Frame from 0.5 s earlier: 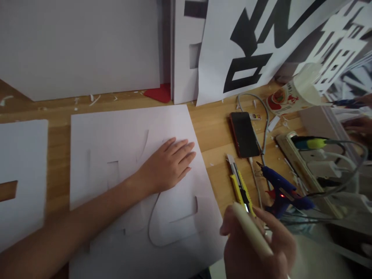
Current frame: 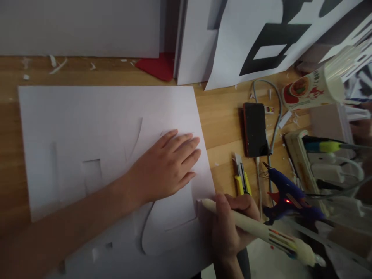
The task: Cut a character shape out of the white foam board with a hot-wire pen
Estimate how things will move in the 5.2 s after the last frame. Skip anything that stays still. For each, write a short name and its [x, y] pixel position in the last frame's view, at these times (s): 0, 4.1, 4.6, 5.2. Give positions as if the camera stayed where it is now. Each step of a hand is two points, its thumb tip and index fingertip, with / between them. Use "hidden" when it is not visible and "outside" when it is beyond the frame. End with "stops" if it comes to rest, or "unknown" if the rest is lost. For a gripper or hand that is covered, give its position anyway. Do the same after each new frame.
cream multicolor ballpoint pen: [259, 230] [205, 238] [257, 239] [245, 218]
right hand: [218, 193]/[224, 213] [195, 212]/[193, 227] [223, 202]/[227, 215] [209, 191]/[218, 180]

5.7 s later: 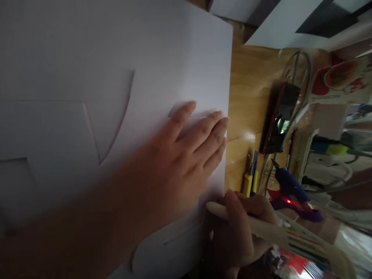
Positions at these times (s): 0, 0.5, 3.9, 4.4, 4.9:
cream multicolor ballpoint pen: [276, 236] [276, 235] hidden hidden [279, 258]
left hand: [211, 172]/[228, 141] [210, 170]/[231, 143] [208, 171]/[237, 146] stops

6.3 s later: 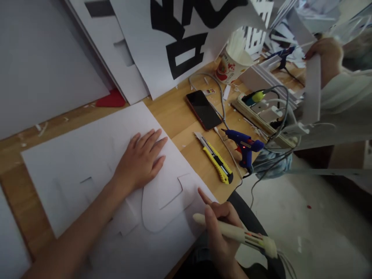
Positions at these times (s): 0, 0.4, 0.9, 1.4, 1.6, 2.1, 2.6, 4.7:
cream multicolor ballpoint pen: [235, 233] [227, 228] [204, 239] [203, 239] [202, 241] [204, 240] [202, 233] [203, 223]
left hand: [163, 155]/[166, 139] [163, 155]/[166, 139] [161, 155]/[160, 135] [181, 174]/[158, 140] [185, 179]/[159, 140] [181, 170]/[159, 140] [136, 152]/[138, 140] [179, 178]/[159, 154]
right hand: [207, 208]/[211, 225] [200, 209]/[204, 225] [186, 216]/[182, 203] [189, 214]/[182, 206] [190, 214]/[183, 206] [191, 211]/[184, 204] [189, 207]/[184, 201] [193, 210]/[187, 203]

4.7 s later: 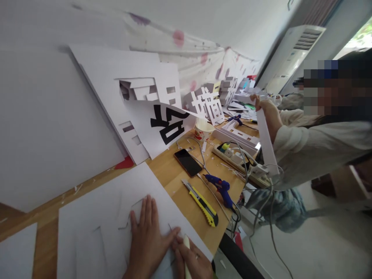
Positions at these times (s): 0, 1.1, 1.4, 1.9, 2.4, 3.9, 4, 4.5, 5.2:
cream multicolor ballpoint pen: [188, 265] [194, 206] [194, 208] [192, 207] [195, 209] [203, 235] [203, 236] [201, 234] [200, 238]
right hand: [178, 250]/[174, 244] [179, 202]/[187, 214] [179, 203]/[186, 215] [178, 202]/[185, 214] [180, 204]/[185, 216] [187, 226]/[192, 240] [187, 226]/[192, 240] [186, 227]/[191, 241] [185, 230]/[191, 245]

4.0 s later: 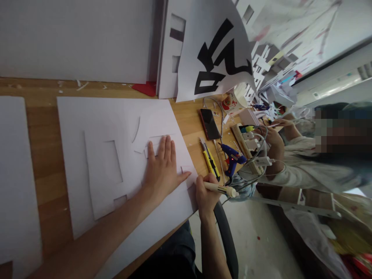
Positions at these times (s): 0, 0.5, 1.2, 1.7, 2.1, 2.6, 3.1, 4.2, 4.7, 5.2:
cream multicolor ballpoint pen: [217, 188] [216, 187] [215, 189] [210, 194] [201, 200] [184, 209] [231, 200] [222, 195] [220, 204] [216, 199]
left hand: [190, 170]/[173, 141] [189, 169]/[173, 141] [189, 169]/[174, 141] [189, 169]/[173, 141] [189, 169]/[174, 140] [188, 168]/[174, 140] [189, 169]/[173, 140] [186, 169]/[173, 141] [180, 180]/[172, 141] [182, 180]/[171, 142]
right hand: [201, 176]/[204, 188] [200, 177]/[203, 188] [199, 179]/[203, 191] [195, 181]/[198, 194] [188, 186]/[192, 200] [172, 192]/[176, 209] [212, 179]/[212, 189] [209, 179]/[209, 176] [207, 186]/[213, 203] [204, 182]/[209, 198]

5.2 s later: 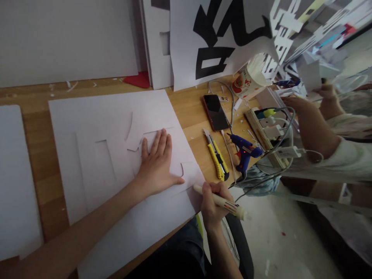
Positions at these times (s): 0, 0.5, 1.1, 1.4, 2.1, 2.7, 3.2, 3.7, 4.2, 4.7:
cream multicolor ballpoint pen: [220, 201] [222, 200] [221, 198] [219, 202] [215, 209] [201, 218] [201, 220] [186, 230] [166, 239] [160, 237]
right hand: [206, 181]/[211, 200] [211, 178]/[212, 195] [209, 176]/[211, 192] [207, 179]/[209, 196] [204, 183]/[204, 200] [189, 192]/[190, 210] [186, 193]/[188, 211] [173, 200]/[173, 221] [156, 205]/[157, 228] [151, 203]/[149, 225]

